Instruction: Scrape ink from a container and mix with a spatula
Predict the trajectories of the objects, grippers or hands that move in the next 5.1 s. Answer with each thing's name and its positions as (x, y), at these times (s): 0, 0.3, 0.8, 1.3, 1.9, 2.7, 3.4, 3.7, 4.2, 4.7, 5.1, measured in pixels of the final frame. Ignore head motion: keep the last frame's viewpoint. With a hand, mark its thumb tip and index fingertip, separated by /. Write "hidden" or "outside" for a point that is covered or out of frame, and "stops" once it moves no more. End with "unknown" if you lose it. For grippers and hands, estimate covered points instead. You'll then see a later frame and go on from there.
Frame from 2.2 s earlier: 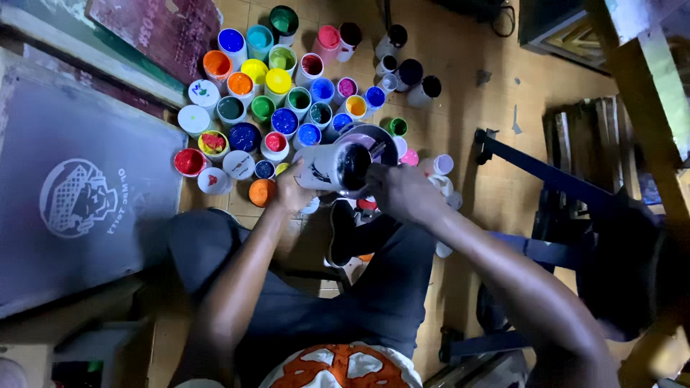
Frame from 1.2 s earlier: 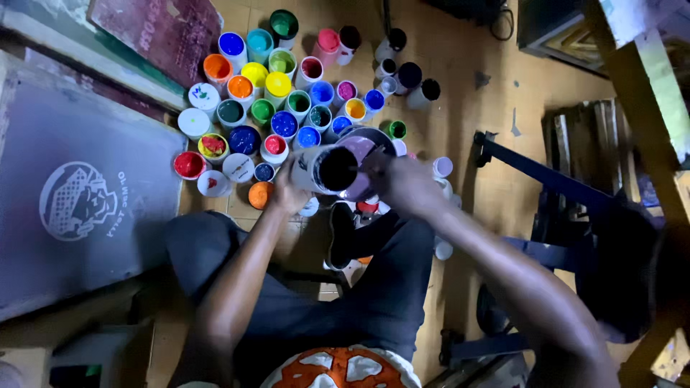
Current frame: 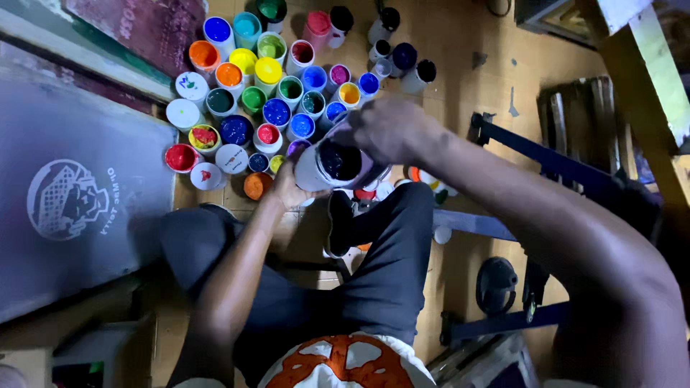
white container of dark ink: (327, 164) (318, 152) (316, 154) (317, 161) (316, 159) (314, 168) (300, 183) (305, 178) (306, 173) (302, 166) (302, 166)
long ink-stained spatula: hidden hidden hidden hidden hidden hidden (337, 175) (339, 179) (341, 186) (340, 179) (327, 186)
left hand: (302, 142)/(319, 153) (281, 134)/(298, 140) (282, 138)/(300, 141) (289, 138)/(304, 142) (291, 138)/(309, 145) (280, 155)/(300, 159) (262, 174)/(288, 171) (268, 167)/(284, 161) (270, 163)/(287, 160) (265, 161)/(280, 154) (265, 166)/(280, 156)
right hand: (362, 140)/(369, 146) (384, 155)/(387, 157) (343, 179)/(340, 170) (333, 180)/(331, 175) (346, 177)/(351, 179) (364, 190)/(369, 187) (367, 198)/(361, 188) (337, 198)/(333, 195) (345, 193)/(337, 191) (351, 191)/(345, 177) (332, 195)/(329, 187)

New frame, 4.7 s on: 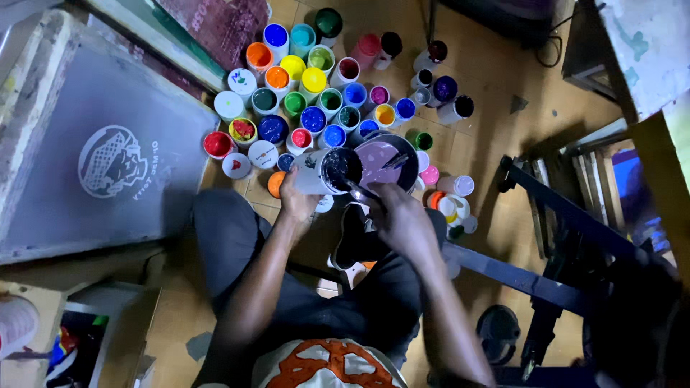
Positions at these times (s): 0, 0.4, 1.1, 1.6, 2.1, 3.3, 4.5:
white container of dark ink: (327, 172) (326, 172) (321, 169) (314, 164) (319, 164) (309, 161) (313, 161)
long ink-stained spatula: (360, 191) (347, 195) (354, 204) (363, 199) (366, 181) (343, 191) (341, 188)
left hand: (294, 161)/(308, 158) (293, 166)/(308, 159) (285, 162)/(299, 155) (277, 161)/(291, 154) (280, 160)/(296, 154) (270, 161)/(284, 153) (275, 161)/(291, 153)
right hand: (369, 205)/(365, 190) (350, 205)/(349, 197) (362, 219)/(354, 210) (389, 219)/(383, 210) (398, 198)/(387, 197) (374, 217)/(363, 208) (353, 204)/(349, 198)

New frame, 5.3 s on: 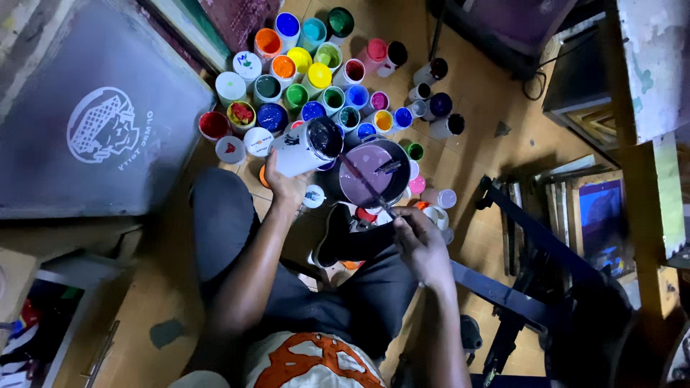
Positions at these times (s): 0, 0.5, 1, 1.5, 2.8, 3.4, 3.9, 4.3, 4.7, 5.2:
white container of dark ink: (307, 147) (315, 151) (317, 154) (314, 153) (318, 154) (319, 157) (314, 152) (320, 154) (313, 151) (313, 152)
long ink-stained spatula: (368, 185) (359, 179) (351, 182) (358, 187) (353, 188) (363, 199) (370, 188) (357, 187) (355, 194) (365, 187)
left hand: (271, 145)/(286, 141) (279, 148)/(292, 143) (281, 148)/(294, 140) (279, 147)/(291, 142) (282, 146)/(293, 141) (285, 147)/(295, 144) (276, 145)/(290, 142) (281, 147)/(295, 144) (275, 144)/(289, 142) (273, 145)/(290, 140)
right hand: (398, 219)/(389, 215) (381, 202)/(373, 206) (363, 194)/(352, 188) (379, 214)/(373, 206) (359, 205)/(352, 197) (386, 226)/(374, 223) (395, 223)/(388, 219) (373, 216)/(365, 217) (385, 230)/(375, 236) (389, 222)/(379, 218)

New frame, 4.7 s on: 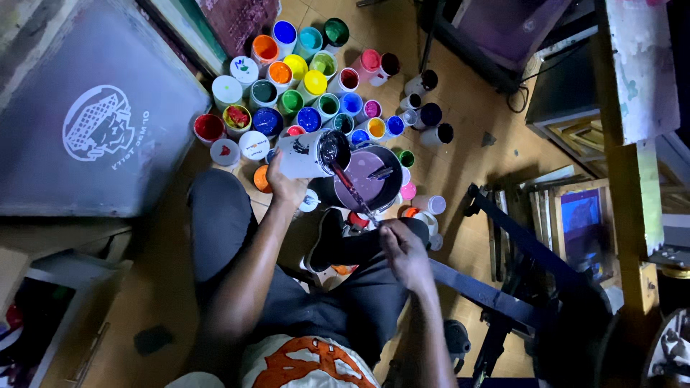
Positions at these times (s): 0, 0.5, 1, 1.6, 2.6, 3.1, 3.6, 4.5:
white container of dark ink: (313, 154) (313, 155) (312, 154) (319, 150) (311, 190) (318, 177) (323, 171) (338, 179)
long ink-stained spatula: (356, 195) (366, 188) (378, 193) (365, 186) hidden hidden hidden hidden
small dark rag: hidden hidden hidden hidden (337, 200) (357, 183) (352, 186) (369, 188)
left hand: (275, 146)/(289, 144) (274, 146)/(290, 143) (274, 146)/(290, 142) (286, 147)/(302, 144) (286, 160)/(303, 162) (296, 164)/(311, 162) (300, 156)/(320, 157) (312, 159)/(323, 161)
right hand: (384, 230)/(375, 235) (389, 222)/(379, 218) (408, 223)/(401, 224) (363, 206)/(361, 201) (329, 183)/(330, 192) (370, 174)/(359, 172) (365, 175)/(365, 181) (380, 174)/(376, 178)

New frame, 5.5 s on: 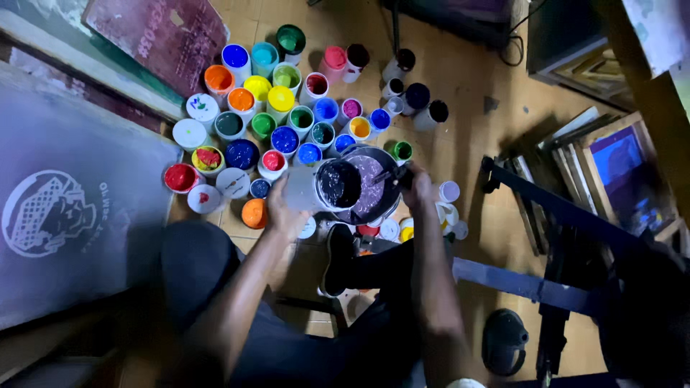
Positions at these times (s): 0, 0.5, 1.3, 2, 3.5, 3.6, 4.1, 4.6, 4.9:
white container of dark ink: (322, 186) (322, 176) (314, 175) (321, 180) (325, 182) (325, 181) (325, 179) (321, 178) (317, 181)
small dark rag: (405, 179) (366, 178) (356, 167) (364, 167) (372, 179) (372, 179) (370, 171) (368, 175) (360, 180)
left hand: (285, 171)/(296, 171) (294, 157)/(299, 159) (287, 151)/(296, 150) (296, 155)/(310, 170) (299, 159)/(310, 163) (300, 160)/(310, 163) (300, 158)/(308, 162) (294, 156)/(307, 156) (292, 159)/(304, 162)
right hand: (407, 161)/(402, 167) (355, 181)/(368, 169) (350, 167)/(355, 155) (355, 167)/(358, 159) (357, 180)/(362, 168) (358, 177)/(363, 167) (363, 174)/(364, 162) (359, 185)/(360, 167) (350, 185)/(352, 172)

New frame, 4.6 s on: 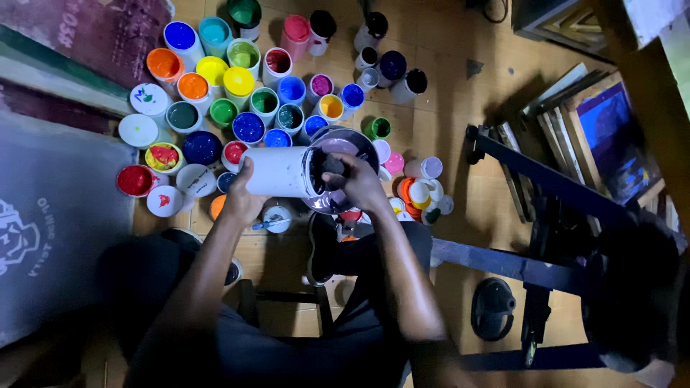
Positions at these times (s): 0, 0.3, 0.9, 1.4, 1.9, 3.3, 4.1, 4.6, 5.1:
white container of dark ink: (282, 172) (278, 175) (288, 187) (292, 178) (294, 182) (297, 182) (296, 176) stops
small dark rag: (332, 166) (326, 171) (322, 173) (352, 150) (350, 156) (347, 174) (351, 166) (338, 174) (335, 169)
left hand: (247, 151)/(266, 148) (246, 154)/(263, 155) (269, 161)/(281, 184) (264, 155)/(285, 174) (262, 159)/(274, 163) (272, 160)/(281, 175) (266, 158)/(280, 162) (266, 158)/(270, 149) (265, 157)/(280, 168)
right hand: (323, 178)/(324, 157) (315, 178)/(317, 162) (325, 177)/(316, 159) (344, 153)/(346, 142) (347, 161)/(352, 139) (342, 177)/(344, 173) (346, 183)/(344, 157) (326, 182)/(334, 172) (328, 172)/(330, 168)

